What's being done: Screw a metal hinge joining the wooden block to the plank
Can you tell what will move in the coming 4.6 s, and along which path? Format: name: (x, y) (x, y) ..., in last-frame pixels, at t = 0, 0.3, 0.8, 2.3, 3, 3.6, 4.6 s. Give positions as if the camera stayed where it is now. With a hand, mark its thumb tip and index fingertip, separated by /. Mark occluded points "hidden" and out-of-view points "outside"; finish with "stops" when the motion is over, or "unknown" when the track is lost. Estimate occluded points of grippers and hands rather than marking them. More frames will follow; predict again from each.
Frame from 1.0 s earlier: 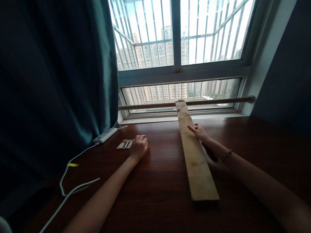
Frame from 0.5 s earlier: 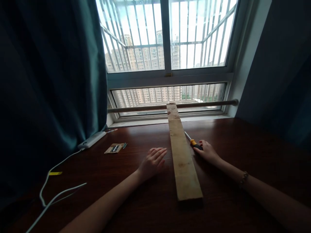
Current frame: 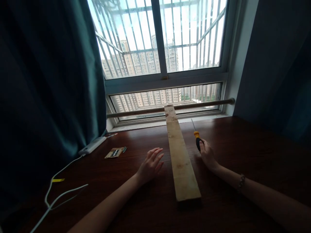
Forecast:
yellow and black screwdriver: (198, 138) (185, 150) (172, 168) (130, 148) (129, 149) (128, 149) (127, 151)
left hand: (161, 162)/(164, 155) (171, 170)/(174, 160) (178, 179)/(178, 172) (132, 152)/(127, 152) (130, 152)/(126, 153) (131, 153)/(126, 152) (167, 143)/(168, 147)
right hand: (201, 142)/(199, 140) (187, 158)/(184, 152) (180, 190)/(174, 167) (176, 220)/(167, 193) (175, 220)/(167, 193) (175, 219)/(167, 192) (186, 156)/(185, 154)

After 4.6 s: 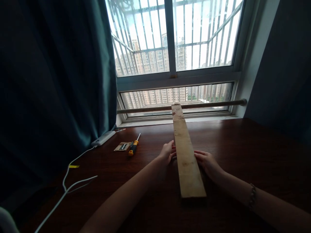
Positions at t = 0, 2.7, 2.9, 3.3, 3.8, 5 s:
long wooden plank: (185, 153) (113, 142) stops
left hand: (174, 141)/(174, 144) (167, 150)/(164, 137) (188, 180)/(180, 153) (190, 203)/(194, 175) (193, 222)/(203, 209) (192, 211)/(205, 198)
right hand: (193, 154)/(191, 152) (188, 165)/(184, 154) (185, 187)/(183, 155) (185, 215)/(171, 184) (187, 223)/(171, 212) (185, 218)/(169, 199)

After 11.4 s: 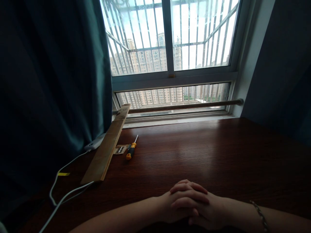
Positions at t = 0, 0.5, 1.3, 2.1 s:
left hand: (201, 219)/(209, 203) (201, 219)/(209, 205) (200, 222)/(209, 203) (200, 225)/(208, 199)
right hand: (190, 226)/(173, 208) (190, 227)/(174, 208) (190, 219)/(174, 204) (189, 221)/(177, 198)

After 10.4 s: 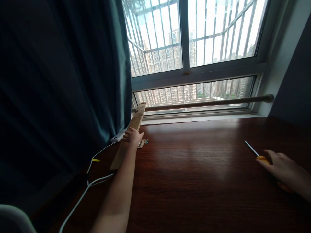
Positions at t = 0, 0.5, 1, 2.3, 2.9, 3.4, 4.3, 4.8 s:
long wooden plank: (129, 137) (130, 136) (153, 125) (207, 147) stops
left hand: (144, 132)/(130, 128) (138, 134)/(126, 132) (159, 125)/(147, 119) (191, 146)/(192, 139) (193, 147)/(194, 140) (194, 147)/(195, 140) (162, 134)/(162, 132) (148, 142)/(145, 138)
right hand: (257, 157)/(263, 152) (258, 155)/(260, 146) (195, 138)/(193, 136) (208, 137)/(204, 134) (208, 137)/(204, 135) (208, 137)/(205, 134) (204, 136)/(201, 128) (192, 151)/(187, 146)

